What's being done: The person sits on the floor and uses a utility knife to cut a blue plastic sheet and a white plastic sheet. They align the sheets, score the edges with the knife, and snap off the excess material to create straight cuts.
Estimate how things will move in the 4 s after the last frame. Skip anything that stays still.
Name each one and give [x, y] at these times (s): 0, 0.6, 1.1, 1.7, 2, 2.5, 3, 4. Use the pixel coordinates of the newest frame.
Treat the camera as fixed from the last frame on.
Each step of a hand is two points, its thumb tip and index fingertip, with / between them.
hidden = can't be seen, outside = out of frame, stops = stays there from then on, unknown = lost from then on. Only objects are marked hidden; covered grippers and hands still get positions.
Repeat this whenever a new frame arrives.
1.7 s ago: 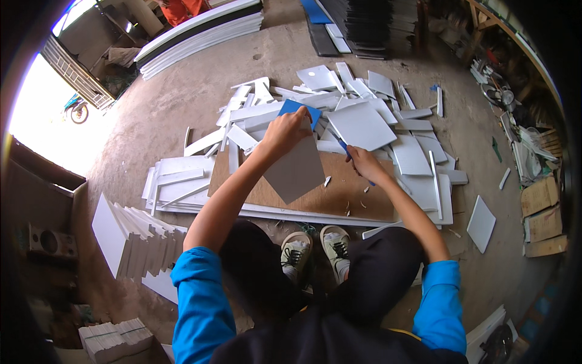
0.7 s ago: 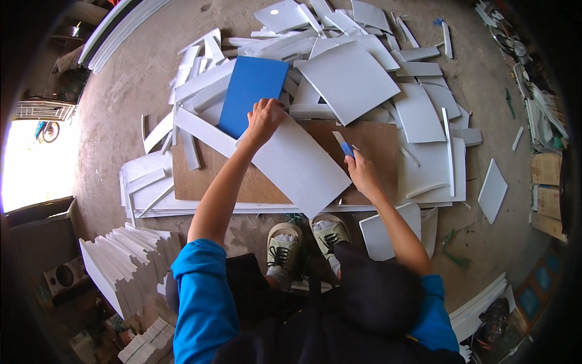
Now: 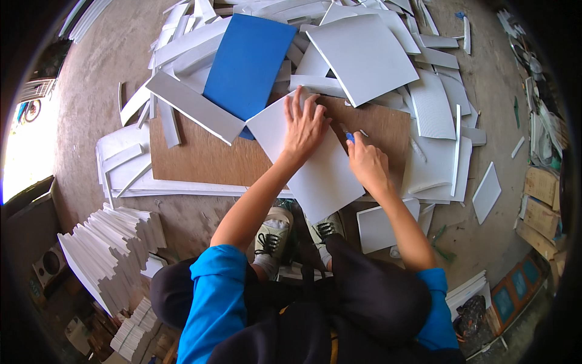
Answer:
white rectangular plastic sheet: [306, 157] [300, 148] [300, 149] [303, 148] stops
blue utility knife: [353, 141] [342, 140] [340, 138] [340, 134] [339, 136] [349, 147] [359, 167] [382, 137]
left hand: [329, 121]/[323, 110] [322, 109]/[316, 99] [322, 108]/[315, 99] [322, 108]/[314, 99] [322, 107]/[314, 99] [320, 106]/[313, 98] [321, 107]/[315, 99] [310, 111]/[301, 69]
right hand: [351, 144]/[359, 136] [340, 142]/[346, 134] [339, 139]/[343, 138] [339, 133]/[345, 134] [343, 136]/[345, 137] [341, 135]/[343, 135] [346, 147]/[351, 146] [349, 137]/[359, 135]

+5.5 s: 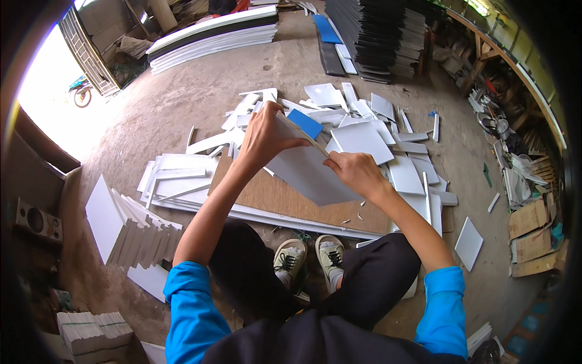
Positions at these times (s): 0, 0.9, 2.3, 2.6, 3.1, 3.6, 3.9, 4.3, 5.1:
white rectangular plastic sheet: [307, 167] [312, 170] [313, 160] [320, 169] [306, 176] [322, 125] [318, 113] [317, 100] [318, 103]
left hand: [305, 146]/[279, 111] [305, 145]/[278, 117] [302, 133]/[271, 114] [312, 138]/[279, 118] [281, 132]/[253, 127] [304, 132]/[300, 128] [295, 123]/[286, 114] [299, 117]/[282, 105] [294, 116]/[281, 108]
right hand: [326, 164]/[338, 164] [329, 166]/[343, 161] [344, 151]/[352, 128] [350, 144]/[357, 125] [357, 164]/[354, 156] [368, 147]/[360, 139] [364, 144]/[363, 161] [366, 142]/[362, 161] [365, 144]/[370, 149]

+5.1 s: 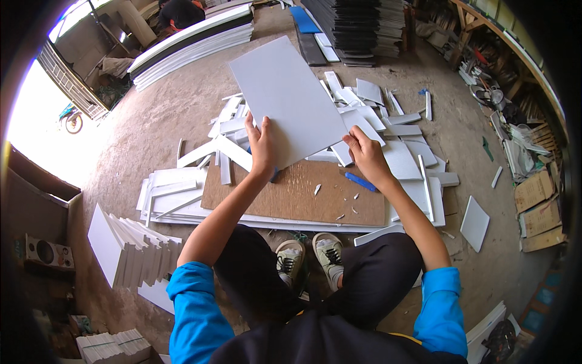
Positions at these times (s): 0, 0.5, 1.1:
white rectangular plastic sheet: [287, 102] [277, 130] [219, 136]
left hand: [265, 119]/[253, 112] [253, 139]/[249, 137] [205, 154]/[188, 149]
right hand: [343, 138]/[350, 142] [331, 125]/[335, 129] [247, 138]/[257, 123]

